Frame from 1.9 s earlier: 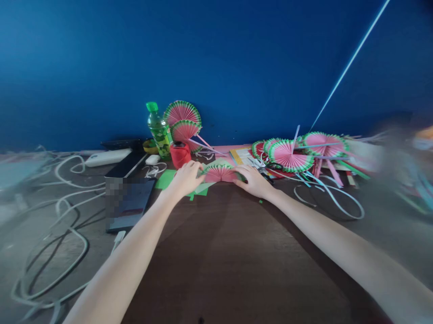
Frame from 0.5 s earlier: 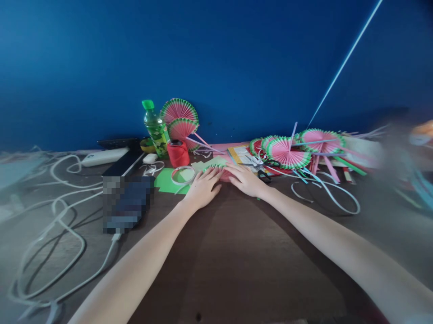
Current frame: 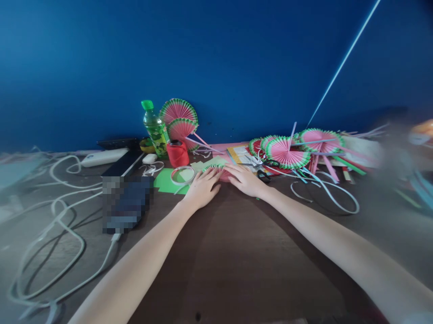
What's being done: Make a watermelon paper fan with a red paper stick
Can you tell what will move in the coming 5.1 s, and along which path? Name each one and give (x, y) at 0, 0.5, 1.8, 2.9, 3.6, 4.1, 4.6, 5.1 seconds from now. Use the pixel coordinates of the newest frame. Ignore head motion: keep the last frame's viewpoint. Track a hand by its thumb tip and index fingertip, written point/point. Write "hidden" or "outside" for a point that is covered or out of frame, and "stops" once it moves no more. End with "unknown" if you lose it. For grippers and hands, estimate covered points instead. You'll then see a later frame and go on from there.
right hand: (229, 178)/(221, 169) (229, 178)/(222, 168) (229, 179)/(227, 168) (238, 172)/(231, 168) (246, 170)/(236, 166) (239, 173)/(240, 164) (250, 165)/(247, 166) (247, 174)/(243, 171)

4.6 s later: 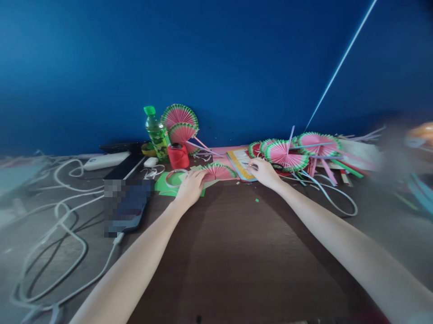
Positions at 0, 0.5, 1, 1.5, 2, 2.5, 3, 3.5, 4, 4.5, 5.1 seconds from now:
right hand: (250, 168)/(247, 169) (246, 177)/(242, 174) (249, 166)/(241, 165) (243, 176)/(242, 177) (247, 163)/(248, 166) (250, 158)/(250, 161) (247, 170)/(245, 176) (252, 177)/(245, 171) (251, 169)/(245, 167) (249, 169)/(244, 168) (251, 167)/(249, 164)

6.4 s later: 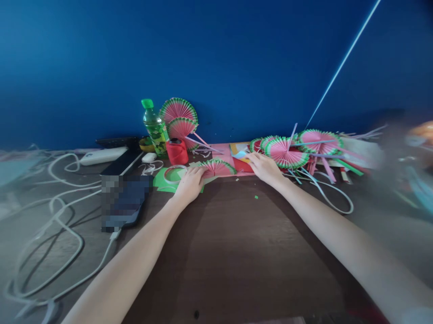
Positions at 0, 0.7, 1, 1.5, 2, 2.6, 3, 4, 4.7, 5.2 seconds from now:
red paper sheet: (242, 166) (242, 164) (244, 161) (247, 158) (246, 157) (246, 156) (247, 154) (260, 144) (257, 156) (248, 150)
right hand: (250, 162)/(244, 159) (248, 163)/(244, 166) (246, 159)/(249, 164) (248, 152)/(248, 158) (249, 152)/(249, 158) (249, 150)/(249, 158) (254, 146)/(257, 153) (275, 123)/(277, 137) (263, 130)/(267, 139) (256, 129)/(254, 138)

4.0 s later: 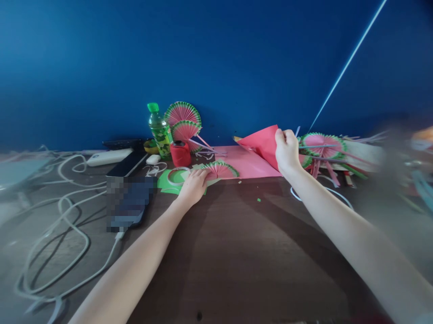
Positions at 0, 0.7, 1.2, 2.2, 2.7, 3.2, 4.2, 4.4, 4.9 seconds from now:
red paper sheet: (263, 147) (260, 159) (252, 152) (241, 228) (241, 227) (236, 221) (241, 223) stops
left hand: (205, 180)/(211, 171) (204, 181)/(211, 172) (205, 179)/(211, 172) (225, 203)/(224, 199) (215, 193)/(217, 192) (210, 188)/(216, 190) (210, 191)/(221, 189) (210, 192)/(220, 189) (209, 194)/(219, 190)
right hand: (278, 127)/(280, 140) (266, 133)/(270, 142) (260, 132)/(258, 141) (252, 200)/(249, 189) (241, 190)/(242, 187) (241, 185)/(238, 187) (250, 184)/(237, 185) (250, 184)/(238, 186) (253, 186)/(240, 186)

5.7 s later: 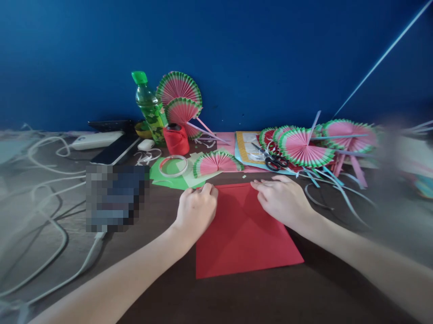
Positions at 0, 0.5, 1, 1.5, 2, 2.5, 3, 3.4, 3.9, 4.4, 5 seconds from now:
red paper sheet: (242, 229) (242, 229) (245, 234) (246, 242) (247, 245) (245, 233) (246, 235) (248, 236) (247, 237) (243, 232) (241, 229)
left hand: (207, 195)/(209, 194) (201, 192)/(201, 196) (212, 187)/(210, 189) (216, 192)/(216, 194) (216, 195)/(221, 193) (213, 188)/(217, 192) (214, 190)/(216, 194) (213, 198)/(217, 200) (216, 205)/(228, 194) (210, 197)/(213, 197) (210, 188)/(210, 190)
right hand: (263, 190)/(252, 186) (263, 185)/(255, 188) (252, 185)/(253, 187) (251, 193)/(252, 194) (254, 195)/(249, 195) (252, 184)/(244, 189) (253, 186)/(252, 192) (259, 189)/(253, 194) (260, 202)/(236, 191) (265, 201)/(251, 191) (255, 186)/(254, 189)

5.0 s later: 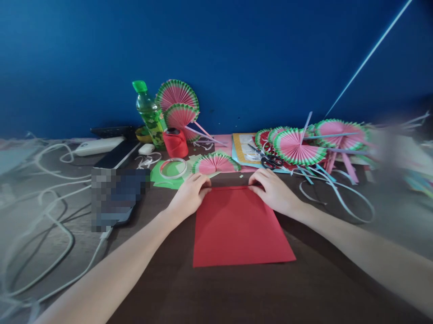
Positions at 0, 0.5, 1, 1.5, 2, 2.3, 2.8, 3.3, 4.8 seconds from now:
red paper sheet: (239, 225) (237, 224) (231, 222) (232, 222) (235, 224) (235, 219) (232, 216) stops
left hand: (208, 187)/(209, 189) (205, 186)/(209, 189) (200, 188)/(204, 193) (204, 186)/(207, 189) (209, 188)/(210, 190) (206, 185)/(210, 188) (203, 186)/(209, 189) (212, 197)/(225, 186) (209, 187)/(213, 187)
right hand: (251, 185)/(250, 187) (250, 184)/(250, 188) (256, 188)/(251, 193) (248, 187)/(248, 190) (250, 188)/(252, 190) (253, 183)/(249, 187) (256, 187)/(251, 192) (254, 195)/(235, 186) (248, 187)/(252, 186)

